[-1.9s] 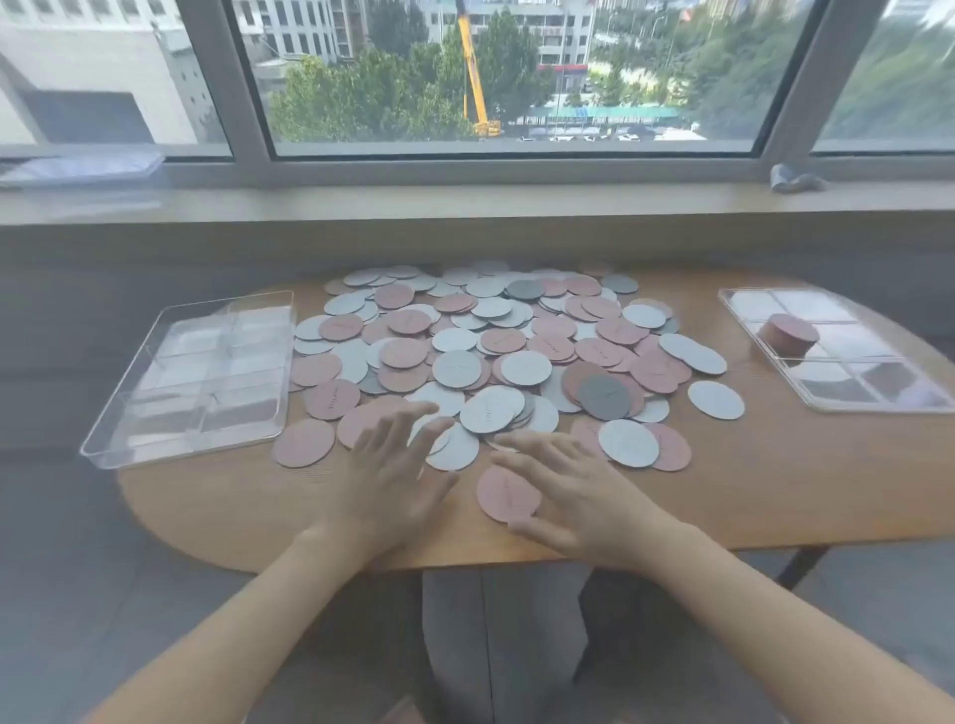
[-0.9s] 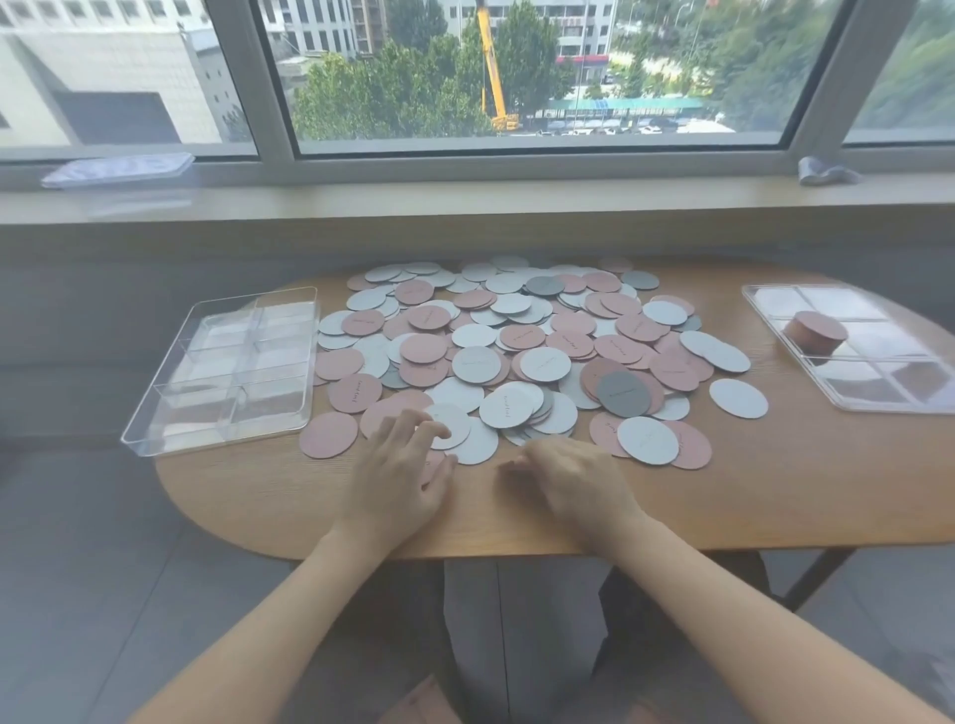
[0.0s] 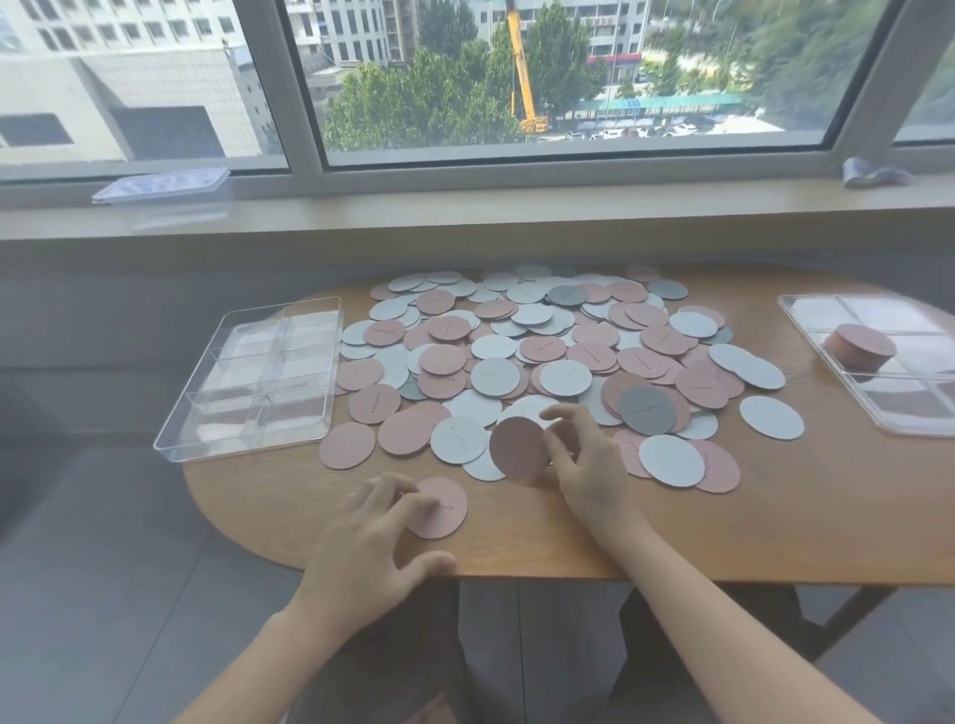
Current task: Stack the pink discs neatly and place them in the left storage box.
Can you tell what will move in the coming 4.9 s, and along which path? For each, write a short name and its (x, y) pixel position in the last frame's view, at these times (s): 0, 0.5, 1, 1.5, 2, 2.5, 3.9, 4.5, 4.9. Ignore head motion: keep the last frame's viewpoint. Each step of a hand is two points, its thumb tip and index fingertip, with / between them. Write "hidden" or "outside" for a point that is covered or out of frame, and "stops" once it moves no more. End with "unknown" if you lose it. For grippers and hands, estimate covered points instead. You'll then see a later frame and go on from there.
stack of pink discs: (518, 446) (513, 448) (510, 448) (508, 448) (492, 391) (503, 382) (503, 375) (505, 382) (501, 383)
pink disc: (436, 508) (445, 508) (500, 451) hidden hidden hidden hidden hidden hidden
pink disc: (407, 431) (407, 431) (407, 431) (407, 431) (406, 428) (450, 384) hidden hidden hidden
pink disc: hidden hidden hidden hidden hidden hidden (428, 408) (415, 415) (470, 391)
left hand: (454, 555)/(434, 507) (437, 516)/(423, 527) (489, 435)/(487, 435) (474, 435)/(470, 427) (403, 428)/(415, 391) (436, 382)/(434, 375) (430, 394)/(436, 380) (407, 408)/(413, 385) (458, 387)/(453, 384)
right hand: (548, 434)/(542, 420) (545, 438)/(533, 421) (534, 444)/(523, 430) (527, 461)/(516, 435) (511, 403)/(500, 381) (519, 394)/(509, 369) (529, 375)/(513, 355) (529, 385)/(513, 362) (519, 387)/(504, 363)

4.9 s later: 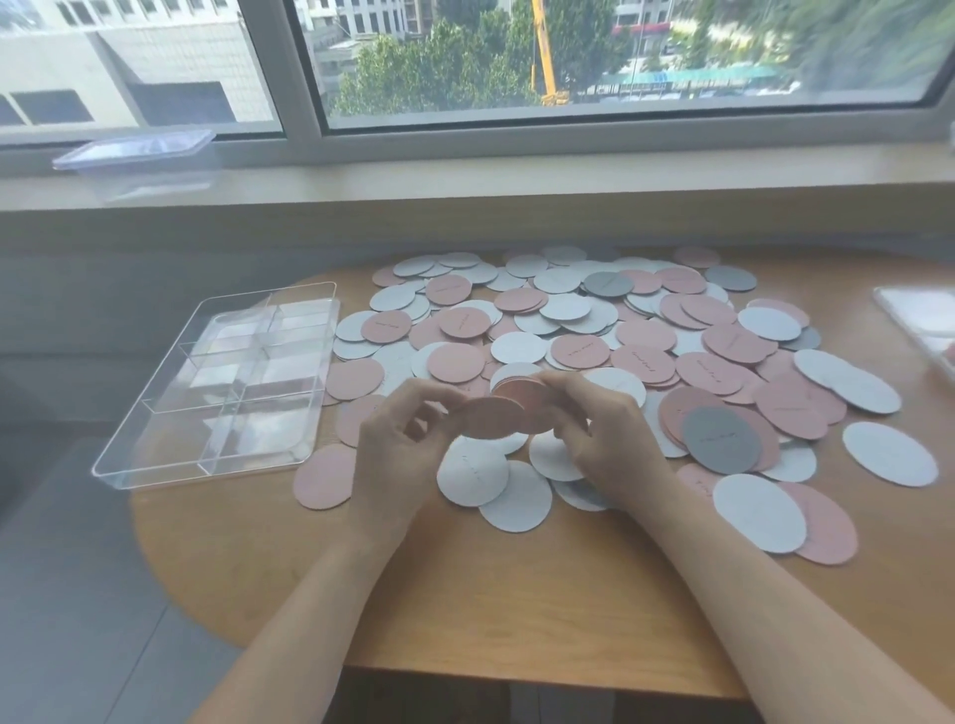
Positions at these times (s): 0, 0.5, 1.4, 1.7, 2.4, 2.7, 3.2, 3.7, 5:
stack of pink discs: (528, 403) (495, 433) (508, 423) (508, 426) (512, 419) (504, 425) (502, 432) stops
pink disc: hidden hidden (407, 460) (410, 459) (433, 421) (499, 432) hidden hidden hidden
pink disc: (325, 476) (325, 476) (325, 476) (325, 476) (325, 476) (325, 476) (340, 472) (347, 474) (492, 435)
left hand: (473, 410)/(466, 408) (474, 427)/(469, 409) (405, 463)/(402, 409) (406, 468)/(430, 416) (418, 405)/(409, 401) (474, 427)/(463, 422) (355, 462)/(364, 439) (358, 485)/(375, 472) (466, 434)/(461, 422)
right hand: (552, 408)/(533, 376) (516, 433)/(493, 403) (535, 428)/(516, 397) (537, 431)/(516, 403) (537, 425)/(520, 391) (522, 431)/(507, 393) (528, 436)/(507, 409) (530, 438)/(507, 407) (521, 434)/(502, 398)

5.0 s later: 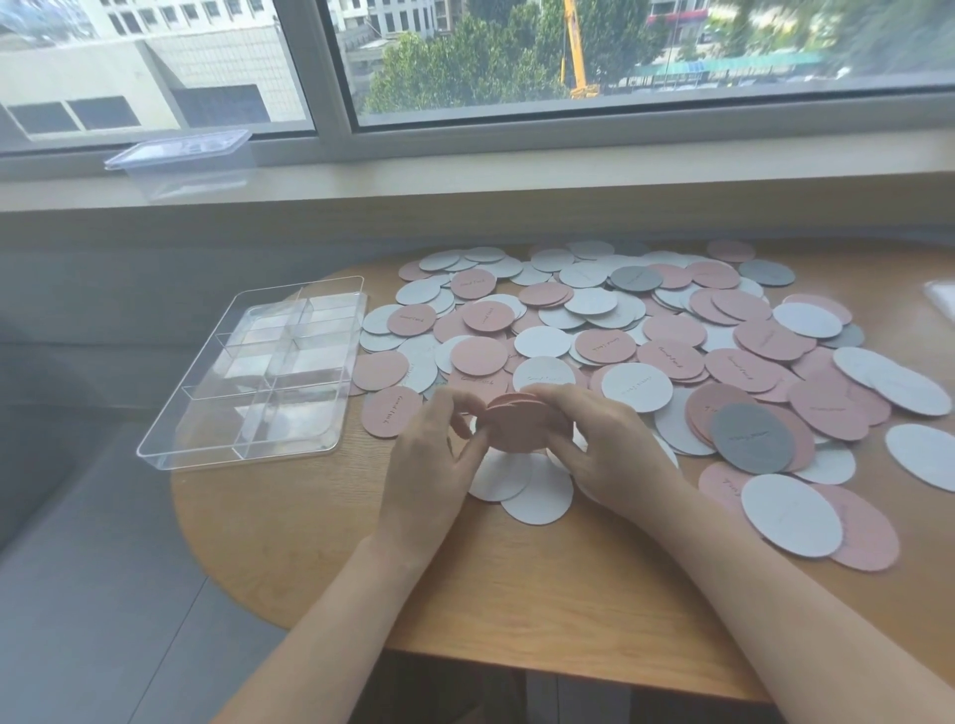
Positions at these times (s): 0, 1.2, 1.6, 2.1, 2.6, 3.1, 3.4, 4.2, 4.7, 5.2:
stack of pink discs: (518, 422) (524, 423) (524, 423) (528, 416) (517, 421) (529, 418) (531, 417) (529, 414) (536, 410) (538, 408)
pink disc: (391, 412) (390, 407) (402, 412) (500, 426) hidden hidden hidden hidden hidden hidden
pink disc: (479, 355) (479, 355) (479, 355) (479, 355) (479, 355) (481, 354) (481, 378) (519, 413) hidden hidden
left hand: (488, 426)/(482, 413) (439, 421)/(457, 381) (420, 416)/(402, 396) (472, 409)/(483, 414) (505, 435)/(501, 397) (469, 398)/(477, 350) (470, 403)/(474, 376) (490, 392)/(491, 393) (469, 399)/(477, 359) (435, 364)/(441, 368)
right hand: (543, 428)/(524, 390) (551, 424)/(526, 392) (549, 427)/(525, 392) (550, 421)/(532, 380) (532, 428)/(520, 385) (555, 429)/(539, 392) (552, 427)/(540, 394) (542, 428)/(533, 383) (568, 418)/(543, 369) (566, 417)/(545, 367)

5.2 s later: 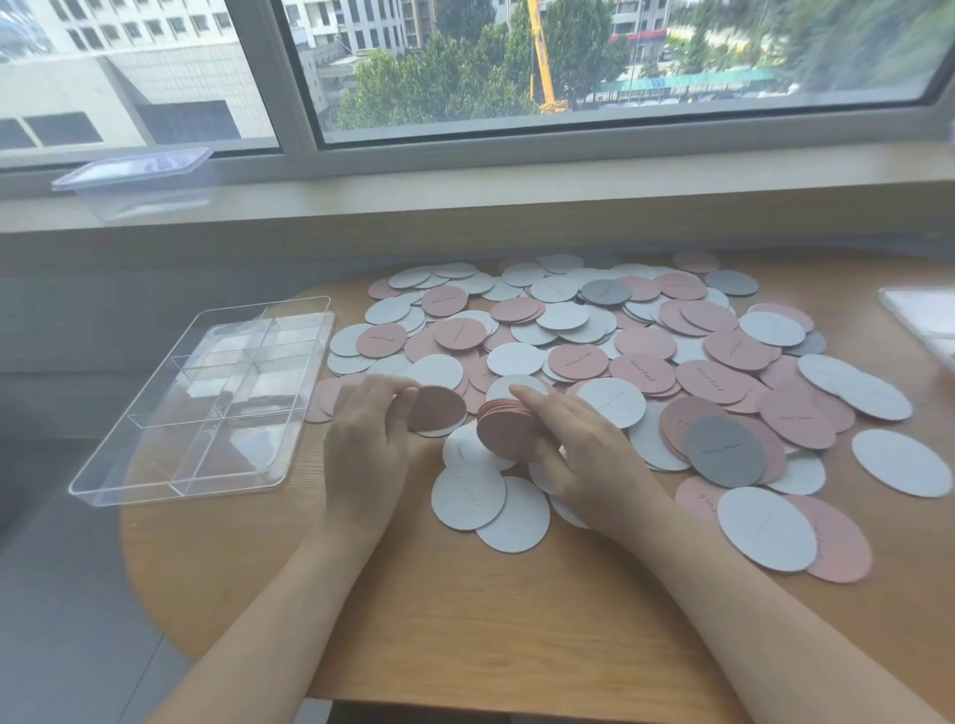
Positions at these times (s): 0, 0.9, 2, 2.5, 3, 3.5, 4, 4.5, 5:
pink disc: (434, 408) (486, 433) hidden hidden hidden hidden hidden hidden hidden
pink disc: (342, 393) (342, 393) (349, 391) (353, 410) (349, 387) (470, 417) hidden hidden hidden
left hand: (403, 387)/(410, 391) (487, 440)/(472, 413) (350, 399)/(338, 401) (347, 406)/(325, 391) (342, 387)/(345, 358) (467, 400)/(488, 408) (485, 439)/(484, 380) (447, 413)/(447, 390) (466, 398)/(459, 391)
right hand: (539, 437)/(516, 386) (505, 452)/(492, 397) (530, 447)/(503, 396) (531, 448)/(504, 398) (530, 451)/(505, 398) (523, 452)/(500, 407) (538, 437)/(522, 383) (547, 439)/(525, 394) (548, 441)/(527, 394)

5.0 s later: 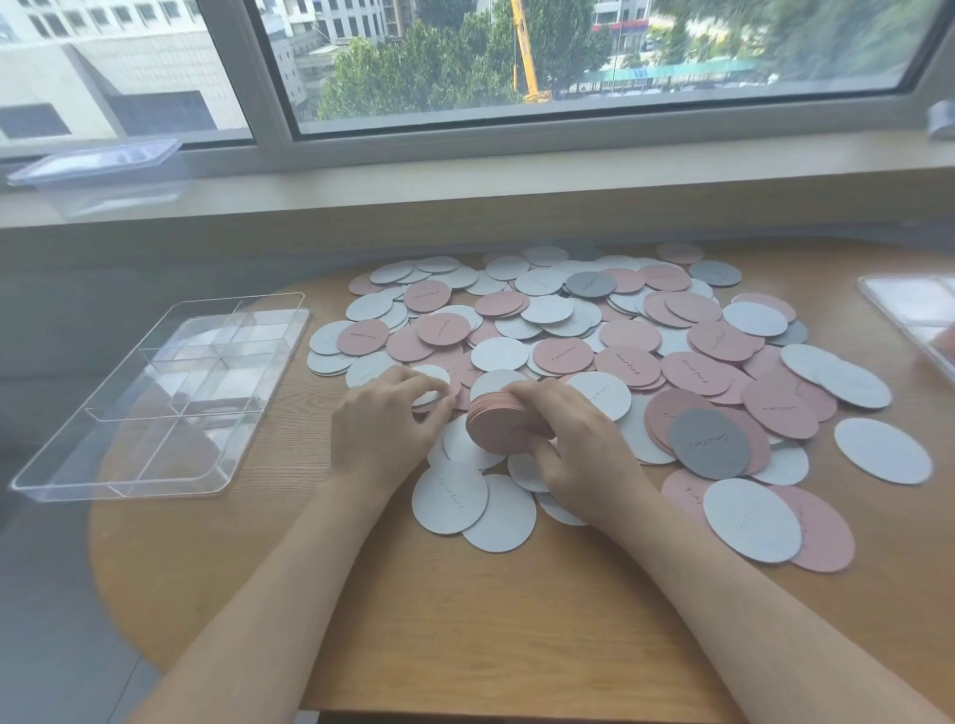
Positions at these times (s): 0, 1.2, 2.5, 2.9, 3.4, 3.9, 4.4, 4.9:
pink disc: hidden hidden (450, 366) (445, 368) (423, 357) (498, 413) hidden hidden
left hand: (450, 396)/(443, 388) (455, 410)/(474, 409) (452, 382)/(449, 358) (469, 383)/(446, 360) (416, 363)/(410, 346) (450, 419)/(489, 371) (452, 381)/(467, 354) (494, 389)/(478, 380)
right hand: (534, 438)/(511, 390) (525, 438)/(517, 394) (521, 438)/(519, 408) (517, 436)/(518, 406) (521, 434)/(509, 386) stops

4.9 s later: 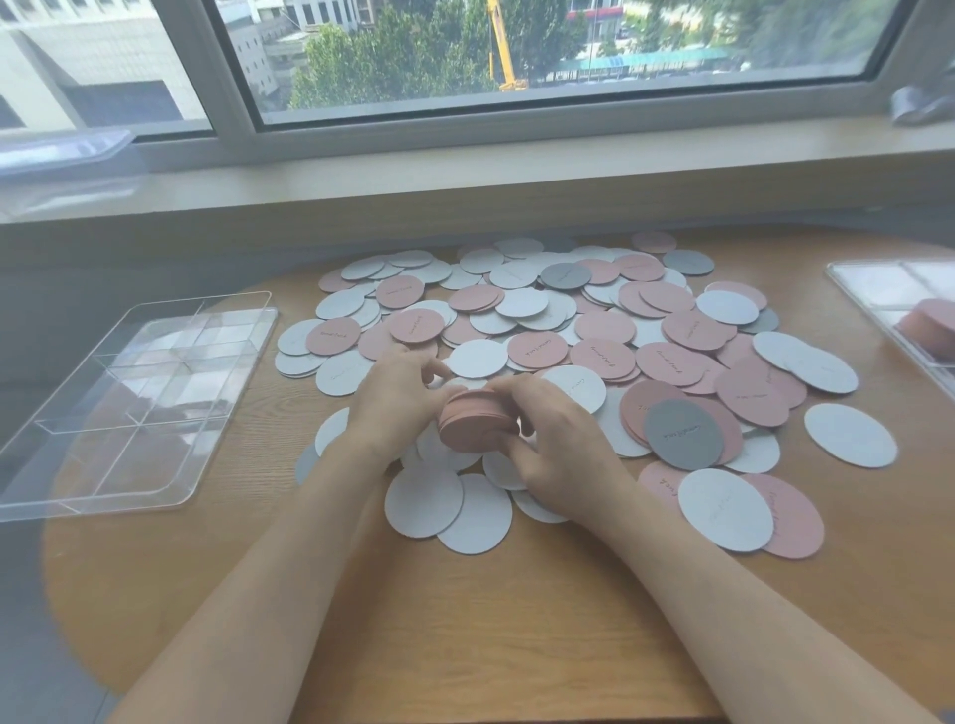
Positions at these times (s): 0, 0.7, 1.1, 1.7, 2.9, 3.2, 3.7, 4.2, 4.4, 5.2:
pair of pink discs: (428, 373) (412, 380) (415, 387) (365, 349) hidden hidden hidden hidden hidden hidden
pink disc: (415, 325) (415, 325) (415, 325) (415, 325) (415, 325) (415, 325) (415, 325) (419, 324) (422, 322) (469, 393)
left hand: (468, 386)/(452, 377) (398, 399)/(406, 368) (408, 383)/(406, 378) (360, 344)/(363, 325) (483, 426)/(450, 348) (474, 422)/(466, 349) (482, 417)/(463, 348) (413, 338)/(417, 301) (426, 340)/(428, 312) (440, 390)/(466, 382)
right hand: (496, 432)/(487, 389) (498, 432)/(485, 386) (500, 431)/(489, 384) (498, 433)/(487, 387) (496, 418)/(499, 354) (496, 428)/(503, 355) (505, 425)/(497, 365) (516, 426)/(499, 374) (516, 428)/(499, 372) (503, 426)/(497, 386)

